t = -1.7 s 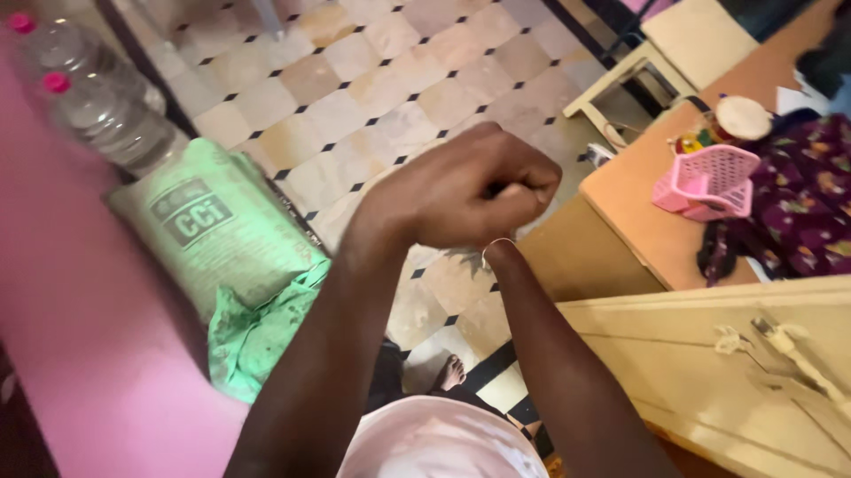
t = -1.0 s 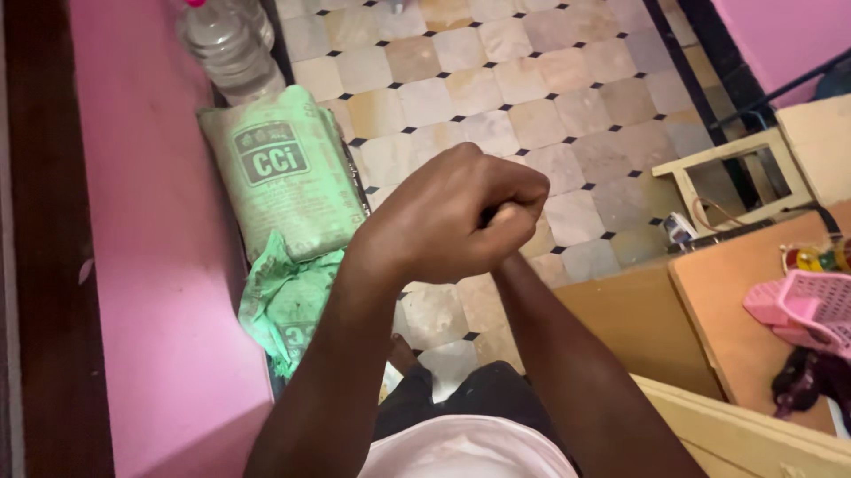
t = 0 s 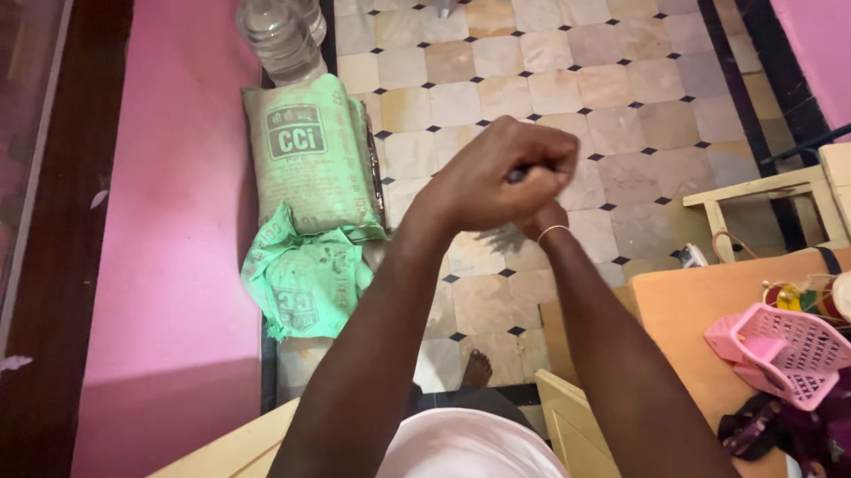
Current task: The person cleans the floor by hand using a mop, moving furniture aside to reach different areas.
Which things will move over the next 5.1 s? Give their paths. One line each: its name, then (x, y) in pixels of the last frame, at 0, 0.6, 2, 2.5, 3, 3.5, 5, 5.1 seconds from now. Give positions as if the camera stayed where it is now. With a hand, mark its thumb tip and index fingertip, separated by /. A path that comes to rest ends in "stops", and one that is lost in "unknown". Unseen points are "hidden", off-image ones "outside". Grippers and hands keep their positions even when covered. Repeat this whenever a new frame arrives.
string mop with red handle: (505, 236) (433, 205) (373, 272) (426, 314) (470, 294) (367, 320) (394, 271) (405, 303)
left hand: (551, 181)/(539, 180) (391, 153)/(395, 163) (325, 198)/(334, 209) (444, 290)/(438, 287) (476, 268)/(475, 267) (342, 262)/(352, 264) (448, 124)/(436, 141) (449, 133)/(437, 148)
right hand: (500, 192)/(506, 177) (387, 172)/(379, 159) (400, 197)/(383, 186) (442, 208)/(435, 206) (482, 219)/(483, 214) (368, 223)/(352, 215) (392, 214)/(397, 207) (385, 219)/(390, 204)

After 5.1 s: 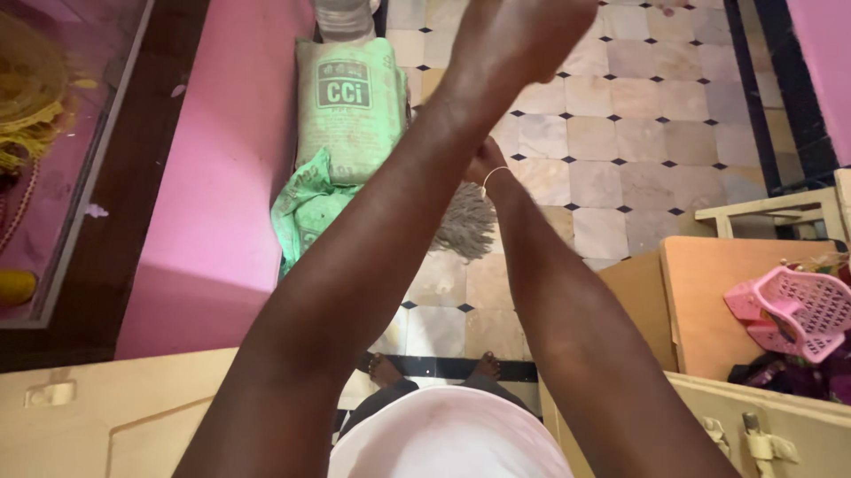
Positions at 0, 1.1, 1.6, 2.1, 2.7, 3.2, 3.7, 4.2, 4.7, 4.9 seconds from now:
string mop with red handle: (465, 216) (523, 201) (441, 237) (464, 211) (551, 222) (452, 238) (479, 218) (552, 229) (454, 224) (440, 247)
left hand: (576, 20)/(559, 36) (592, 35)/(591, 55) unknown
right hand: (447, 150)/(452, 139) (516, 169)/(525, 175) (422, 167)/(426, 151) (460, 191)/(469, 187) (532, 192)/(541, 198) (446, 182)/(451, 172) (482, 196)/(491, 191) (538, 200)/(547, 204) (445, 189)/(458, 194) (428, 189)/(432, 181)

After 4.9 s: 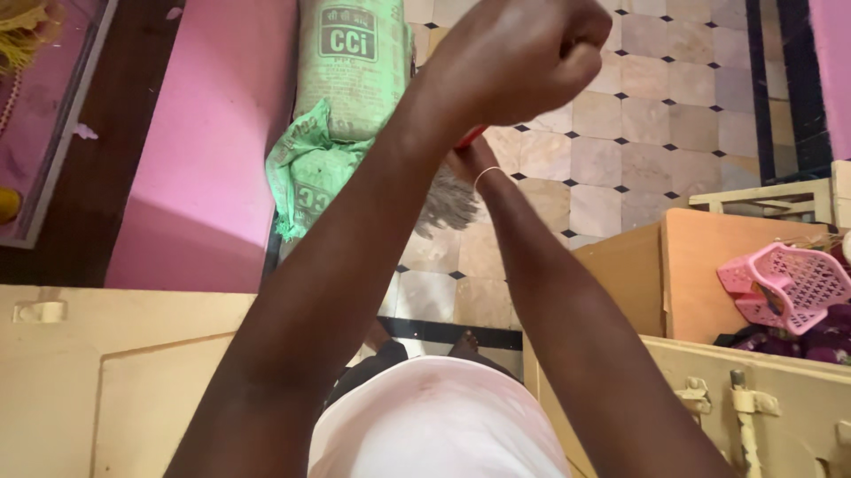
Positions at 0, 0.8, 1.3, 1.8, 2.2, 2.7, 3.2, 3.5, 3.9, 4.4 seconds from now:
string mop with red handle: (451, 197) (571, 203) (479, 189) (589, 138) (518, 221) (452, 241) (410, 265) (459, 288) (412, 319) (299, 318)
left hand: (576, 42)/(550, 62) (766, 103)/(734, 127) (567, 47)/(546, 79) (589, 141)/(568, 143) (670, 141)/(649, 156) (525, 142)/(494, 144) (517, 183)/(492, 180) (572, 244)/(547, 231) (470, 255)/(435, 255) (256, 226)/(239, 239)
right hand: (438, 143)/(442, 135) (556, 181)/(564, 183) (468, 157)/(481, 168) (457, 179)/(463, 168) (526, 205)/(529, 200) (465, 205)/(470, 199) (404, 219)/(405, 204) (443, 250)/(448, 239) (394, 270)/(410, 256) (263, 246)/(267, 229)

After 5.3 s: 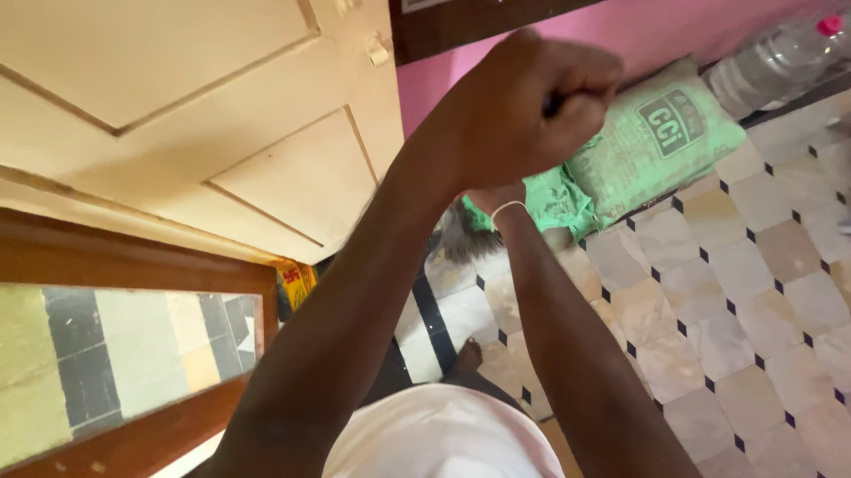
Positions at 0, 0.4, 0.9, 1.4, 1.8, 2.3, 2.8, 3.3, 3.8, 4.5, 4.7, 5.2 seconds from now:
string mop with red handle: (465, 232) (446, 245) (404, 270) (391, 258) (403, 265) (501, 187) (496, 160) (461, 171) (490, 170) (438, 198) (431, 198) (466, 226)
cream panelled door leaf: (226, 113) (226, 113) (226, 113) (226, 113) (226, 113) (226, 113) (226, 113) (226, 113) (211, 87) (79, 395) (47, 415) (108, 387)
left hand: (581, 113)/(564, 113) (532, 189)/(512, 177) (444, 160)/(419, 171) (463, 182)/(436, 181) (459, 137)/(436, 149) (479, 231)/(452, 218) (474, 191)/(461, 188) (388, 39)/(361, 6) outside outside outside (560, 232)/(512, 168)
right hand: (453, 176)/(466, 170) (432, 200)/(445, 173) (396, 197)/(404, 165) (411, 216)/(423, 206) (412, 219)/(422, 204) (400, 213)/(404, 184) (418, 207)/(425, 178) (446, 165)/(458, 167) (473, 165)/(480, 165) (438, 203)/(427, 185) (428, 209)/(420, 188) (445, 214)/(438, 207)

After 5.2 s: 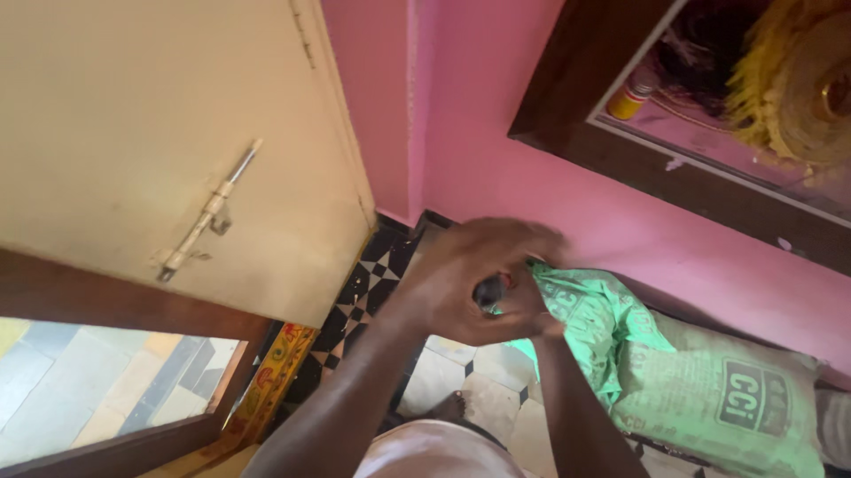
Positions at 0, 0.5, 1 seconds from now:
string mop with red handle: (492, 289) (472, 287) (440, 265)
left hand: (548, 332)/(553, 259) (496, 360)/(531, 367) (441, 315)/(467, 322)
right hand: (487, 278)/(488, 268) (462, 269)/(462, 275) (422, 278)/(425, 259)

